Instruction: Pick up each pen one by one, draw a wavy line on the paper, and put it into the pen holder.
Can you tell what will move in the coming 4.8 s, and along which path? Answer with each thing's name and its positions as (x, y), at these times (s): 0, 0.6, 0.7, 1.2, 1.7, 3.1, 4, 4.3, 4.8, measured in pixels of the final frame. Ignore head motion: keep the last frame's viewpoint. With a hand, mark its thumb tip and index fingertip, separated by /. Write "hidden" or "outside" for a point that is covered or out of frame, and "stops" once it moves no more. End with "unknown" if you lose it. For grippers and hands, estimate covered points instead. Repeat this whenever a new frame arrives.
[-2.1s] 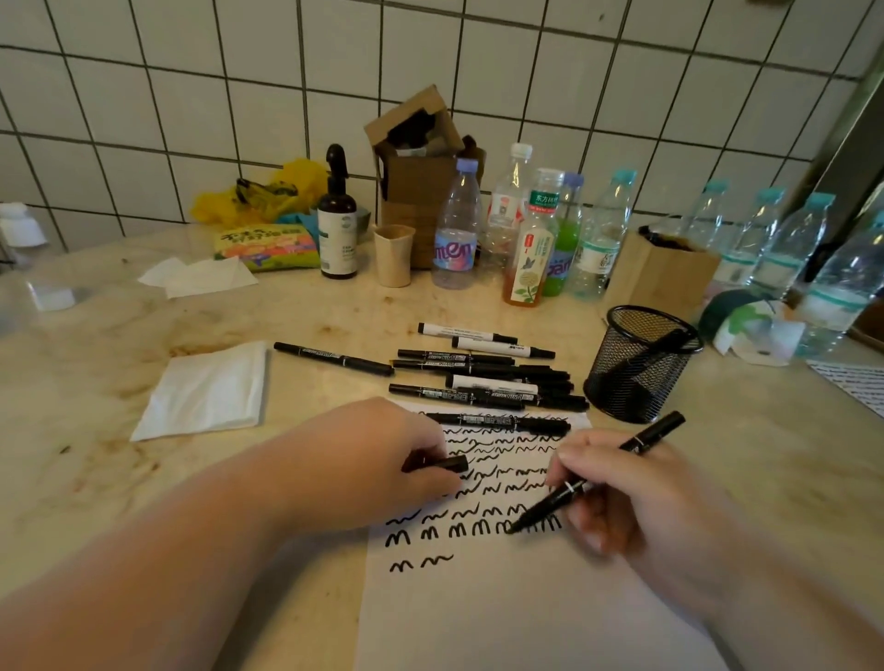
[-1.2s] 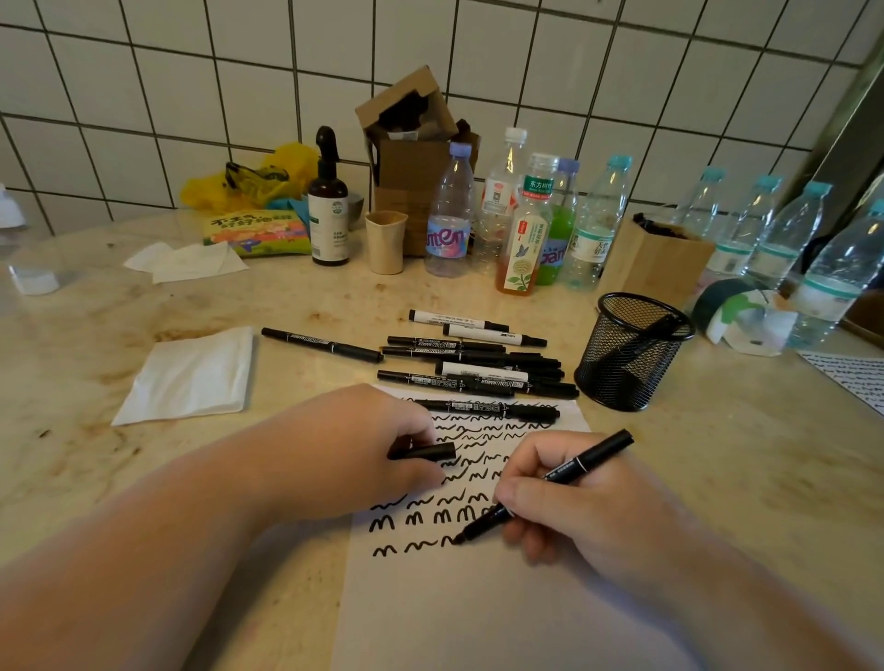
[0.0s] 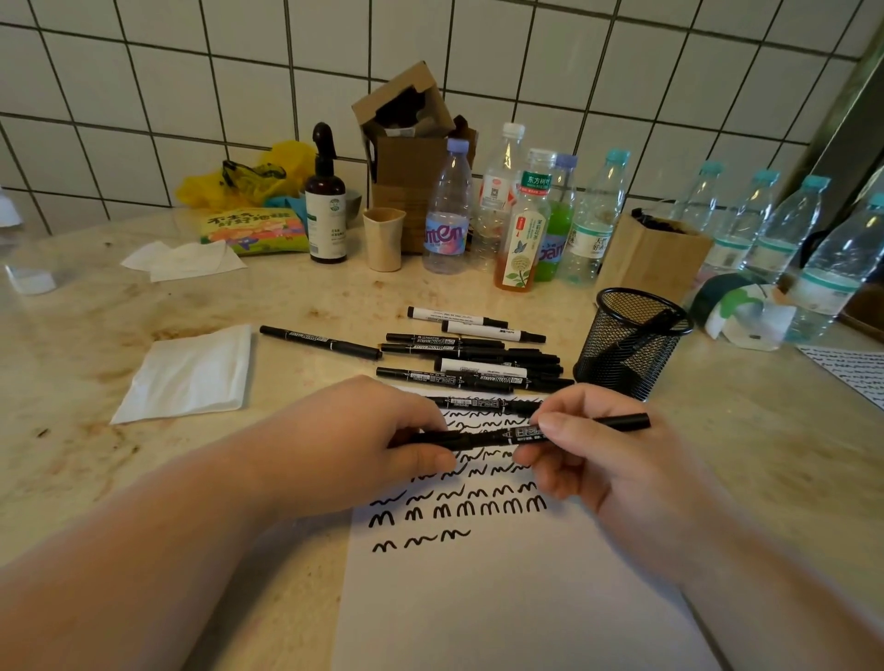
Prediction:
black twin-tip marker: (528, 434) (504, 458) (502, 458) (526, 417) (735, 271) (634, 342) stops
black twin-tip marker: (481, 405) (481, 405) (481, 405) (481, 405) (481, 405) (553, 399) (654, 446) (581, 471) (568, 479)
left hand: (462, 455)/(454, 447) (465, 453)/(457, 463) (465, 450)/(455, 463) (458, 411)/(450, 434) (459, 453)/(451, 453) (456, 454)/(441, 464) (462, 430)/(434, 474) (456, 453)/(430, 463) (460, 454)/(436, 463)
right hand: (527, 430)/(527, 429) (516, 451)/(514, 457) (517, 453)/(515, 458) (560, 436)/(529, 412) (747, 263)/(726, 243) (521, 424)/(536, 428) (626, 458)/(593, 455) (521, 470)/(524, 491) (504, 484)/(523, 503)

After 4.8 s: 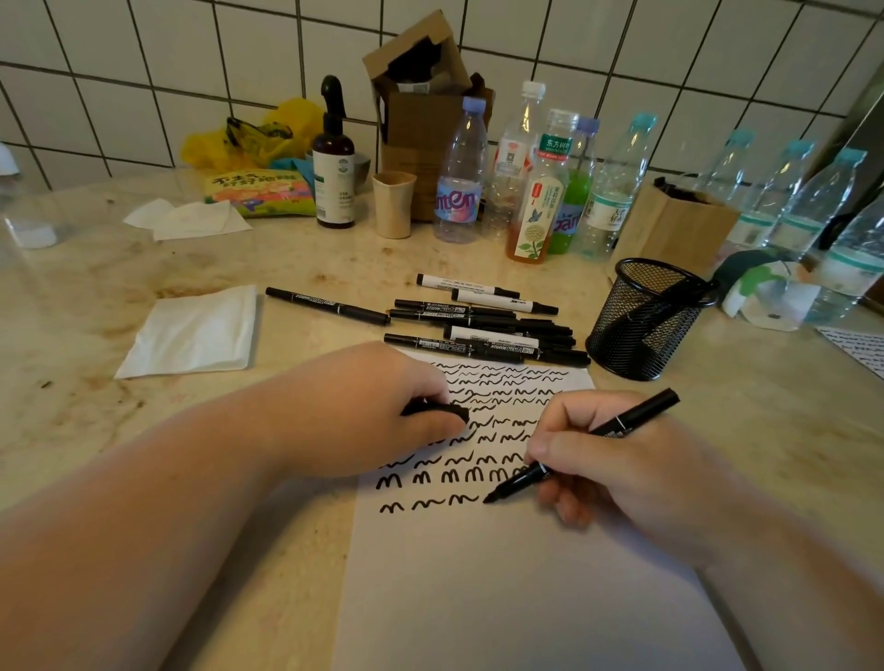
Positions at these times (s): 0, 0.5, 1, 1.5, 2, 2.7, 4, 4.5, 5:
black twin-tip marker: (584, 445) (594, 438) (622, 397) (550, 399) (545, 408) (742, 270) hidden hidden hidden
black twin-tip marker: (453, 347) (453, 347) (453, 347) (453, 347) (453, 347) (453, 347) (452, 344) (602, 379) (580, 409)
left hand: (471, 420)/(445, 429) (468, 419)/(446, 426) (470, 413)/(475, 413) (476, 411)/(487, 406) (477, 414)/(465, 436) (461, 389)/(468, 407) (454, 400)/(468, 408) (473, 399)/(477, 412) (509, 427)/(520, 434)
right hand: (516, 450)/(536, 469) (531, 436)/(551, 461) (574, 373)/(576, 404) (557, 395)/(553, 393) (565, 405)/(549, 399) (740, 278)/(730, 250) (473, 358)/(476, 352) (531, 414)/(537, 405) (552, 377)/(513, 385)

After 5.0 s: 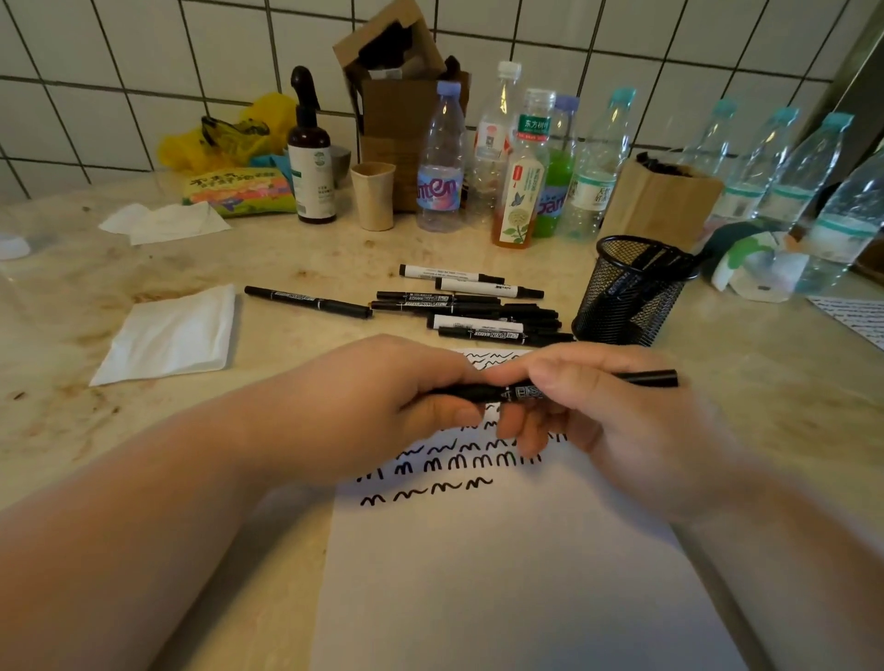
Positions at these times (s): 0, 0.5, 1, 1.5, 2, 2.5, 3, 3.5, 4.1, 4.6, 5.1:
black twin-tip marker: (546, 389) (600, 405) (580, 414) (596, 408) (590, 368) (535, 380) (522, 391) (611, 297) (647, 258) hidden hidden
black twin-tip marker: (504, 336) (504, 336) (504, 336) (504, 336) (504, 336) (504, 336) (504, 336) (504, 336) (504, 336) (499, 335) (514, 312)
left hand: (487, 413)/(498, 419) (460, 399)/(444, 418) (455, 405)/(438, 414) (447, 394)/(435, 413) (447, 389)/(447, 401) (457, 393)/(455, 409) (459, 398)/(432, 426) (461, 383)/(450, 379) (449, 379)/(421, 399) (453, 381)/(430, 401) (451, 383)/(433, 399)
right hand: (526, 359)/(487, 370) (546, 396)/(536, 429) (524, 417)/(537, 438) (545, 412)/(563, 434) (585, 342)/(546, 365) (546, 368)/(531, 374) (531, 391)/(511, 382) (617, 284)/(599, 291) (674, 193)/(691, 179) (522, 338)/(508, 331) (533, 327)/(526, 321)

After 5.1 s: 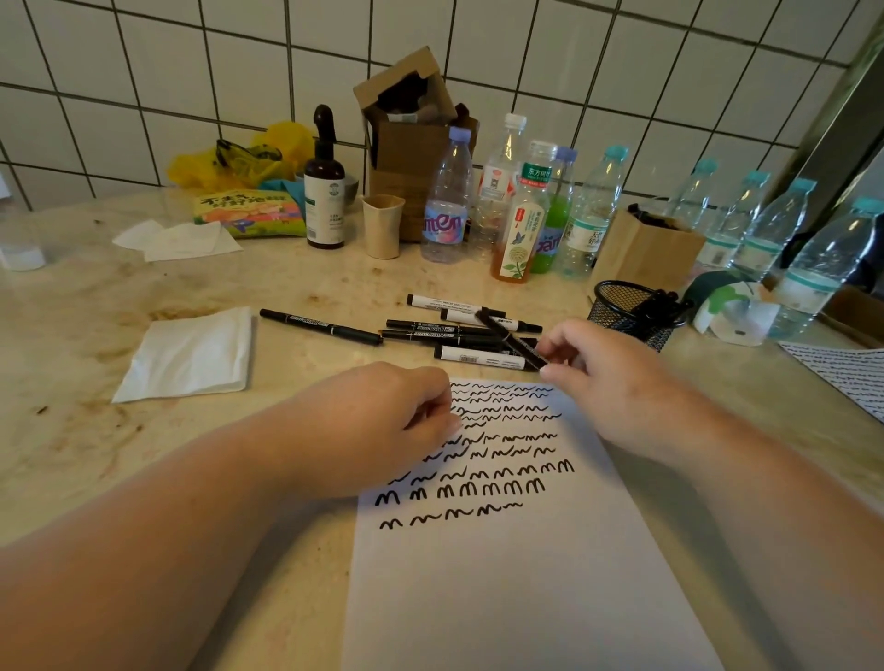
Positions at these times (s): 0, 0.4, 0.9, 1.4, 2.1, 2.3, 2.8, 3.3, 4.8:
black twin-tip marker: (522, 349) (573, 402) (566, 431) (570, 452) (633, 422) (619, 444) (614, 447) (636, 425) (537, 438)
left hand: (466, 413)/(448, 428) (470, 425)/(448, 438) (516, 458)/(502, 442) (510, 469)/(478, 486) (469, 413)/(439, 434) (463, 442)/(430, 454) (465, 441)/(436, 450) (467, 444)/(449, 447) (482, 435)/(479, 442)
right hand: (538, 363)/(532, 357) (540, 418)/(543, 416) (563, 414)/(524, 416) (577, 433)/(524, 429) (599, 415)/(569, 433) (572, 436)/(566, 459) (570, 450)/(566, 470) (589, 417)/(595, 444) (560, 420)/(535, 433)

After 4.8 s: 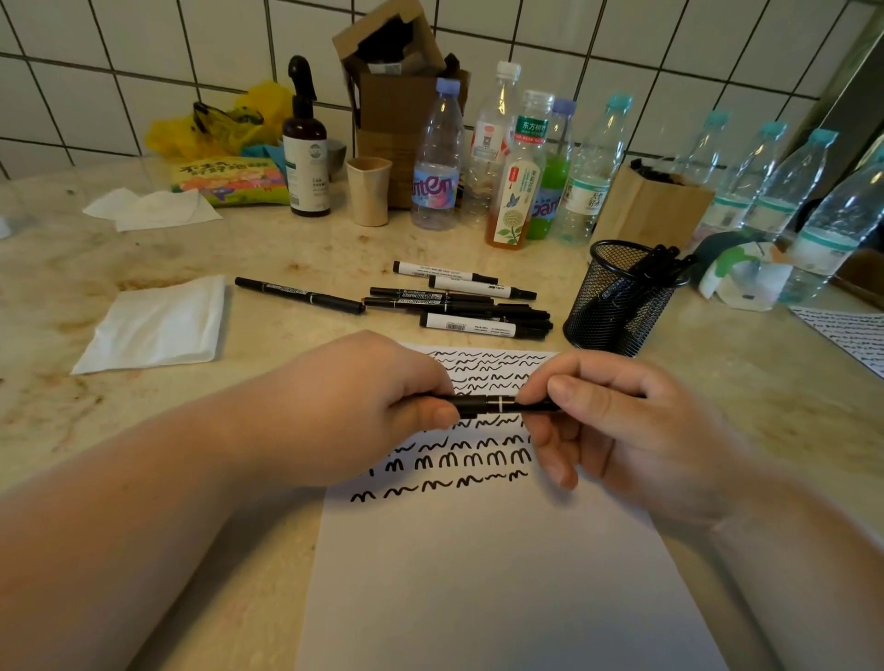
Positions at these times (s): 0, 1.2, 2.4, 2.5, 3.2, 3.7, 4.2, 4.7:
black twin-tip marker: (518, 404) (698, 229) hidden hidden hidden hidden hidden hidden
white marker with black cap: (482, 327) (482, 327) (486, 320) (523, 323) (552, 393) (623, 392) (602, 410) (610, 406)
left hand: (461, 402)/(459, 411) (451, 390)/(452, 400) (451, 395)/(452, 401) (451, 395)/(451, 403) (474, 404)/(449, 430) (454, 392)/(415, 414) (449, 407)/(423, 418) (447, 407)/(427, 417)
right hand: (544, 385)/(516, 398) (711, 206)/(684, 204) (500, 332)/(498, 329) (512, 345)/(505, 333) (534, 378)/(500, 384) (585, 371)/(573, 416) (564, 402)/(563, 437) (579, 402)/(571, 434)

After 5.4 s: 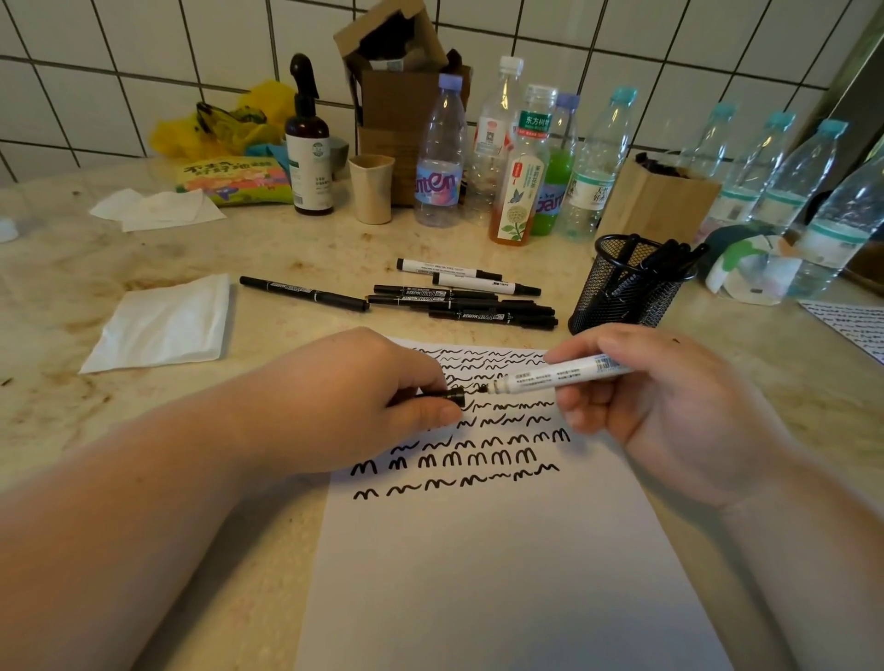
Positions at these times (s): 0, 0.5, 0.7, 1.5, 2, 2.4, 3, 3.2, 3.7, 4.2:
white marker with black cap: (566, 372) (524, 396) (518, 403) (690, 240) (625, 259) stops
black twin-tip marker: (442, 302) (442, 302) (442, 302) (442, 302) (442, 302) (441, 302) (447, 289) (426, 304) (497, 373) (541, 371)
left hand: (465, 410)/(455, 414) (466, 404)/(450, 412) (464, 402)/(434, 417) (459, 363)/(466, 336) (457, 367)/(465, 346) (458, 370)/(455, 373) (456, 371)/(459, 373) (472, 342)/(480, 345) (489, 407)/(449, 425) (484, 393)/(460, 428)
right hand: (591, 341)/(548, 363) (552, 382)/(524, 382) (546, 386)/(520, 390) (704, 234)/(682, 225) (680, 173)/(699, 164) (505, 310)/(495, 284) (498, 305)/(493, 301) (480, 347)/(468, 348) (517, 329)/(480, 361) (532, 339)/(537, 368)

